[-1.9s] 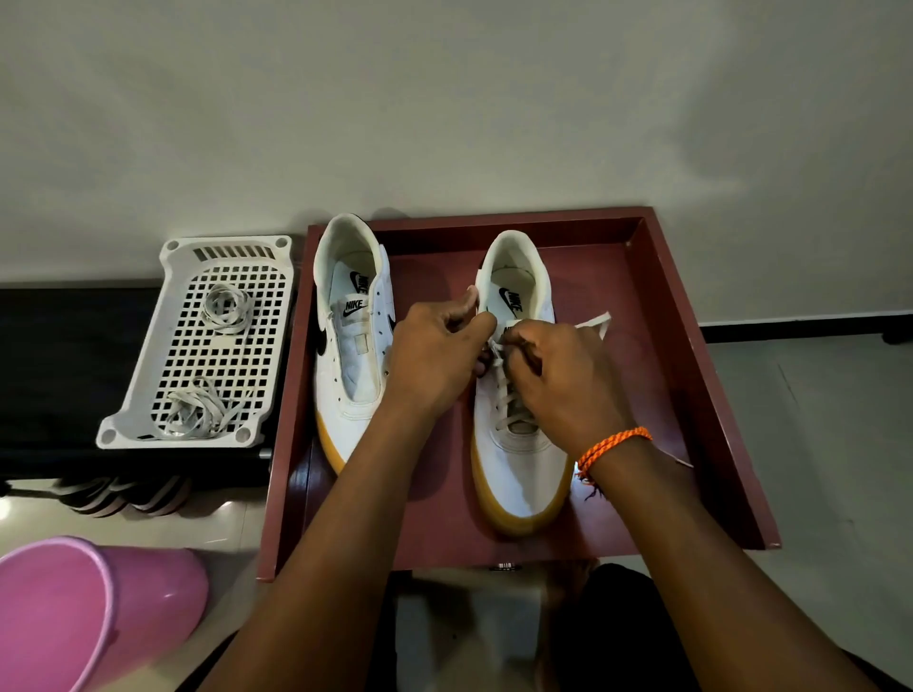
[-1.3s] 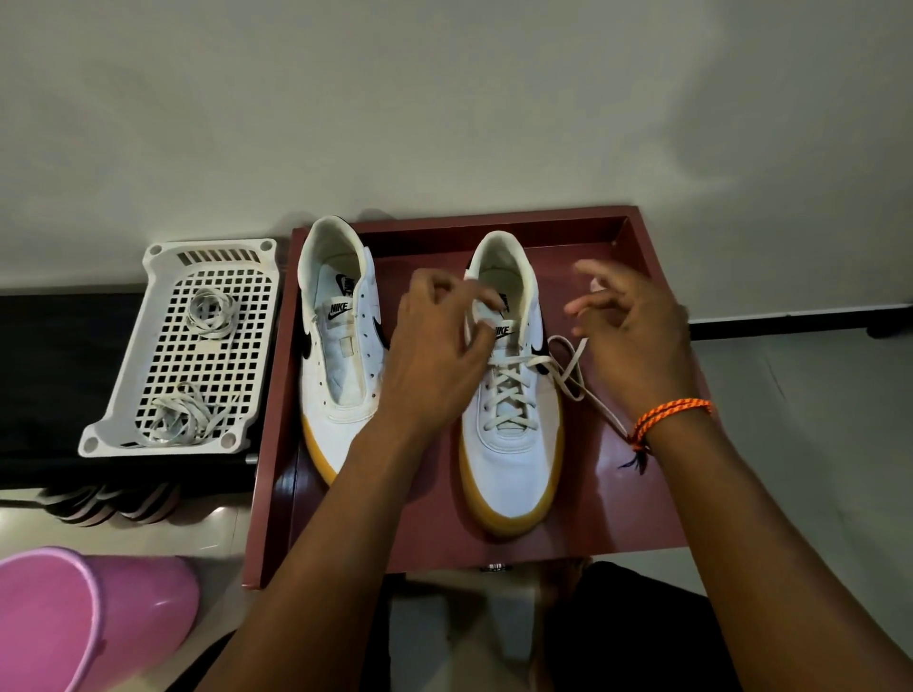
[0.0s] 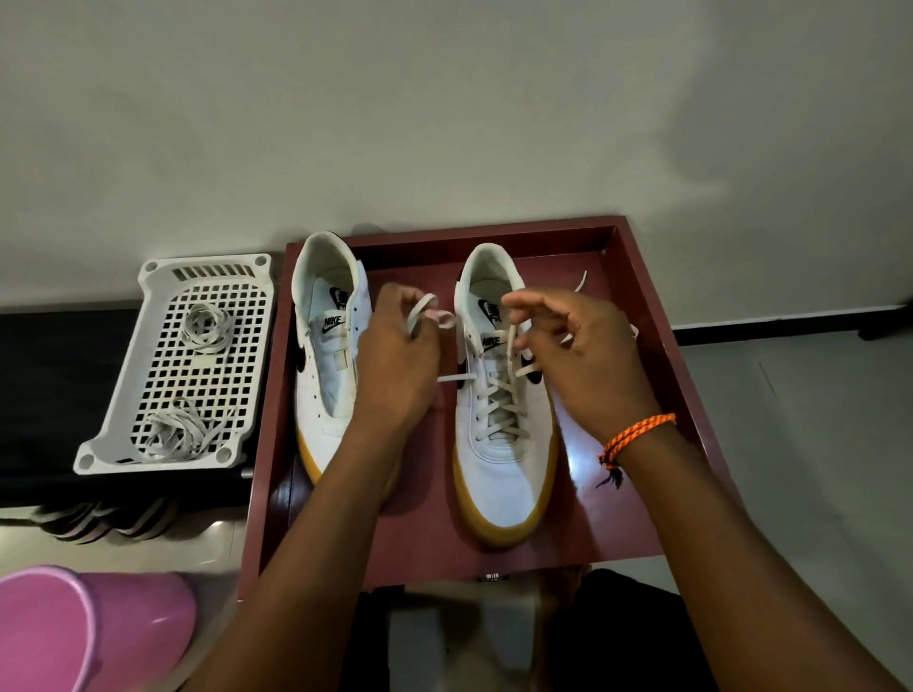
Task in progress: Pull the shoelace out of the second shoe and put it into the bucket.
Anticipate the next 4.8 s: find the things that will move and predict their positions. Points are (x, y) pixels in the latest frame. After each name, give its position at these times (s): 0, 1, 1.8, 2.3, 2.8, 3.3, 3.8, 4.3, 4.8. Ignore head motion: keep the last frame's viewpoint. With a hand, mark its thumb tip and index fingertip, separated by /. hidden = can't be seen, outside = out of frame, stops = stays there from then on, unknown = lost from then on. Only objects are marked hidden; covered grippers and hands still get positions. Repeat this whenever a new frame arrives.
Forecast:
left hand: (430, 306)/(428, 306) (474, 368)/(504, 362) (506, 338)/(506, 335) (511, 362)/(508, 352) (442, 321)/(456, 307) (503, 348)/(510, 350) (501, 359)/(505, 352) (463, 321)/(480, 309) (463, 309)/(473, 321)
right hand: (541, 329)/(511, 294) (495, 400)/(499, 335) (488, 395)/(501, 334) (497, 385)/(505, 336) (494, 399)/(513, 339) stops

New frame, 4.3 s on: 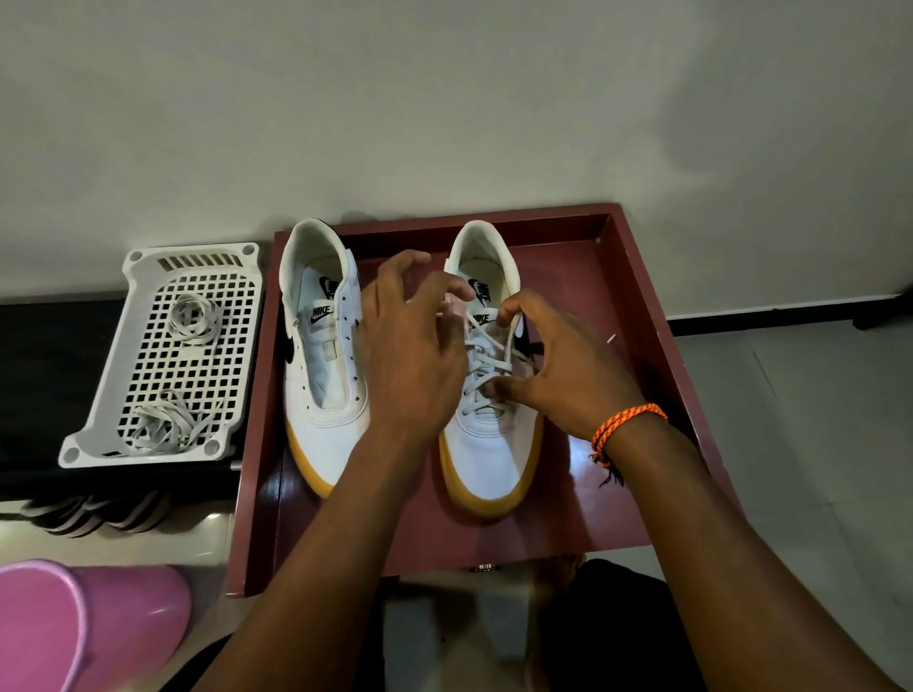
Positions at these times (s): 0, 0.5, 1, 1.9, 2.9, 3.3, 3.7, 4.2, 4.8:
white shoelace: (486, 357) (482, 357) (497, 363) (461, 354) (487, 372) (473, 369) (496, 366) (485, 377) (476, 373)
left hand: (453, 310)/(470, 297) (453, 298)/(464, 310) (488, 335)/(498, 342) (414, 290)/(435, 303) (475, 304)/(448, 324) (451, 313)/(454, 337) stops
right hand: (481, 385)/(499, 324) (485, 383)/(503, 323) (483, 381)/(501, 324) (473, 361)/(472, 349) (541, 333)/(530, 311) (474, 344)/(466, 349) (547, 319)/(541, 343) (497, 332)/(506, 358) (488, 343)/(487, 360)

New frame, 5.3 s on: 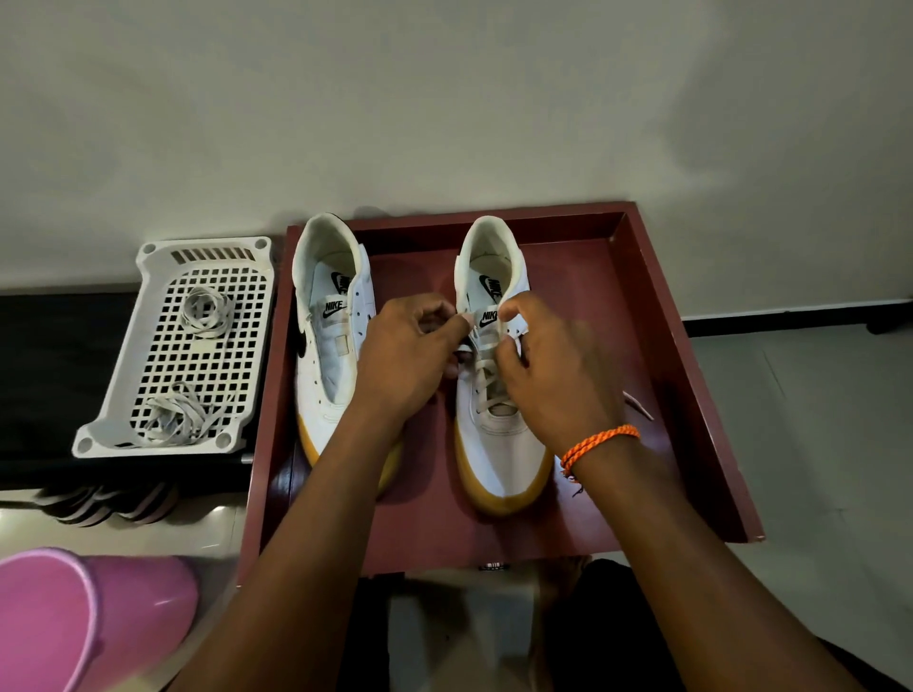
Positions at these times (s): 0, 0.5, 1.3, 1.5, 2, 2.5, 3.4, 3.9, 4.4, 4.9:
white shoelace: (489, 371) (503, 366) (486, 370) (495, 369) (483, 371) (496, 366) (541, 368) (511, 360) (507, 353) (497, 372)
left hand: (470, 310)/(467, 335) (470, 311)/(465, 337) (470, 312)/(467, 336) (469, 313)/(466, 335) (467, 314)/(468, 334) (462, 317)/(465, 337) (460, 312)/(466, 336) (521, 345)/(506, 352) (411, 259)/(412, 259) (441, 311)/(436, 305)
right hand: (507, 331)/(498, 310) (529, 322)/(532, 348) (495, 343)/(489, 356) (503, 327)/(502, 346) (494, 344)/(494, 362) (524, 319)/(499, 311) (642, 269)/(618, 285) (526, 336)/(513, 320) (572, 317)/(565, 337) (563, 318)/(539, 285)

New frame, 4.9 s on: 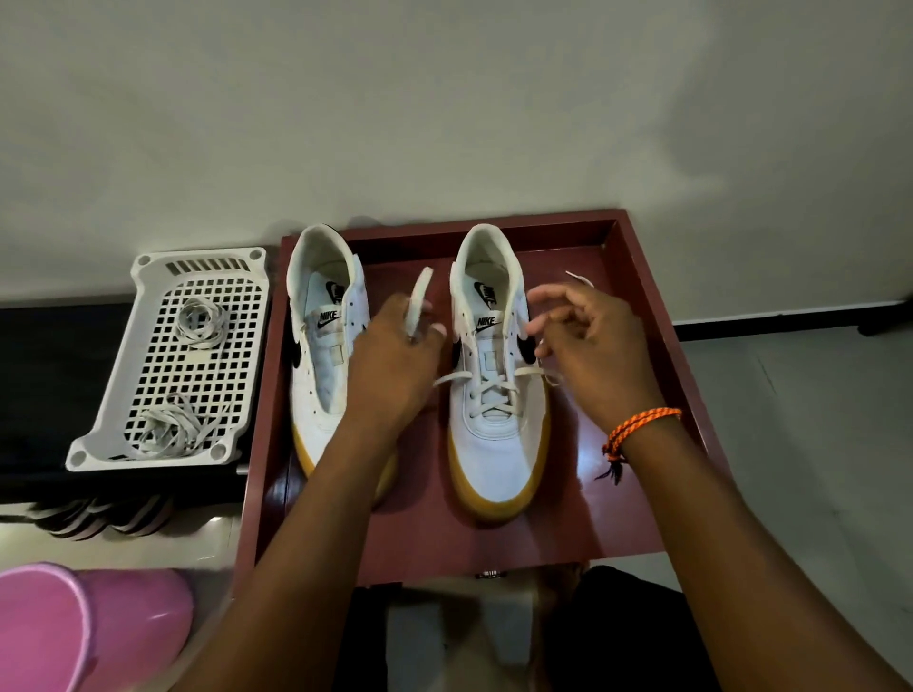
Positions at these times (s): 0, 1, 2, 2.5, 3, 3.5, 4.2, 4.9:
white shoelace: (491, 380) (505, 370) (495, 362) (502, 362) (506, 363) (484, 355) stops
left hand: (435, 320)/(429, 313) (484, 340)/(513, 347) (470, 309)/(481, 321) (492, 355)/(503, 346) (492, 355)/(503, 339) (438, 316)/(457, 288) (465, 322)/(485, 305) (463, 313)/(476, 295)
right hand: (555, 325)/(531, 293) (499, 385)/(512, 282) (497, 375)/(503, 291) stops

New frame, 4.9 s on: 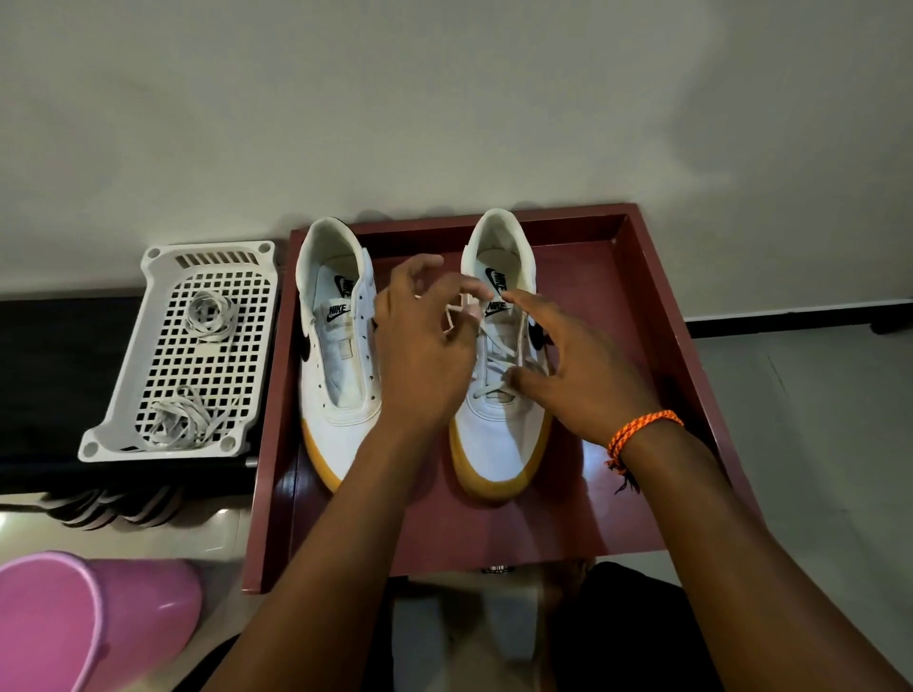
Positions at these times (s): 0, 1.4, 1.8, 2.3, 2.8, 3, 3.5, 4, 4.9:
white shoelace: (492, 354) (474, 368) (473, 369) (474, 376) (490, 371) (474, 374) (480, 369) stops
left hand: (473, 307)/(486, 290) (442, 294)/(454, 312) (452, 307)/(446, 290) (469, 322)/(471, 323) (467, 320)/(462, 327) stops
right hand: (510, 367)/(512, 285) (507, 369)/(500, 302) (487, 371)/(480, 351) (488, 364)/(484, 371) (521, 330)/(511, 333) (485, 365)/(482, 376) (503, 347)/(487, 338) (521, 332)/(532, 349) (515, 340)/(499, 335)

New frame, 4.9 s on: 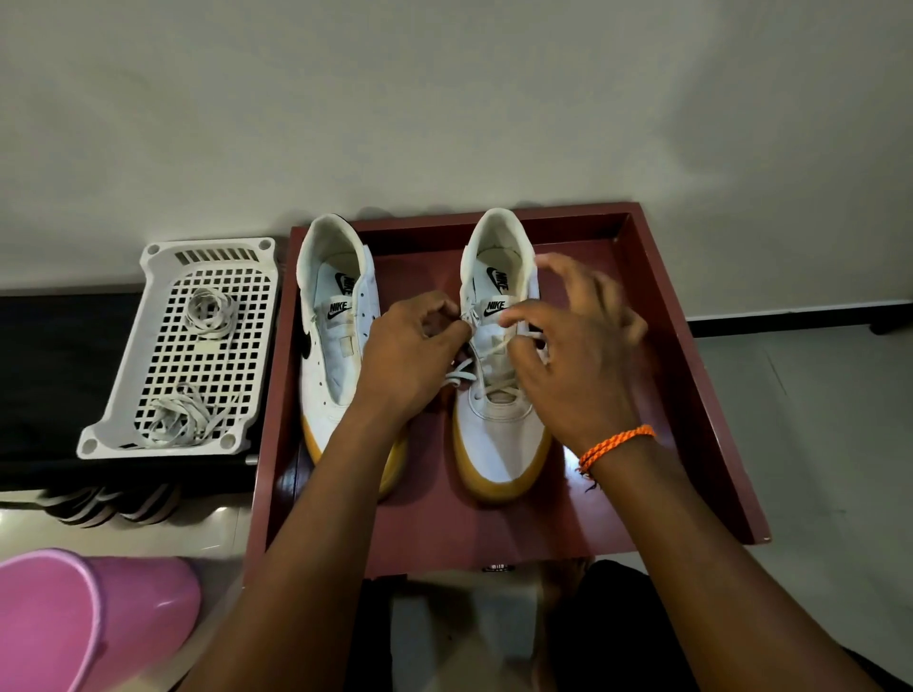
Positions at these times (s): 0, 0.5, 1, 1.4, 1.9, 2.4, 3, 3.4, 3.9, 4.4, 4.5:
white shoelace: (485, 365) (494, 366) (481, 372) (495, 365) (491, 370) (478, 374) (481, 370) (494, 360) (488, 377) (514, 382) (518, 382)
left hand: (464, 321)/(466, 329) (469, 321)/(470, 329) (466, 322)/(470, 332) (465, 322)/(468, 332) (465, 322)/(468, 329) (463, 322)/(465, 332) (461, 322)/(465, 330) (463, 323)/(465, 331) (458, 324)/(466, 331) (513, 366)/(519, 368) (513, 379)/(520, 377)
right hand: (517, 337)/(502, 333) (524, 330)/(538, 349) (497, 365)/(491, 377) (536, 323)/(524, 330) (516, 333)/(520, 351) (495, 364)/(490, 380) (499, 351)/(488, 328) (543, 323)/(534, 336) (528, 327)/(529, 344) (527, 362)/(508, 288) (516, 386)/(502, 305)

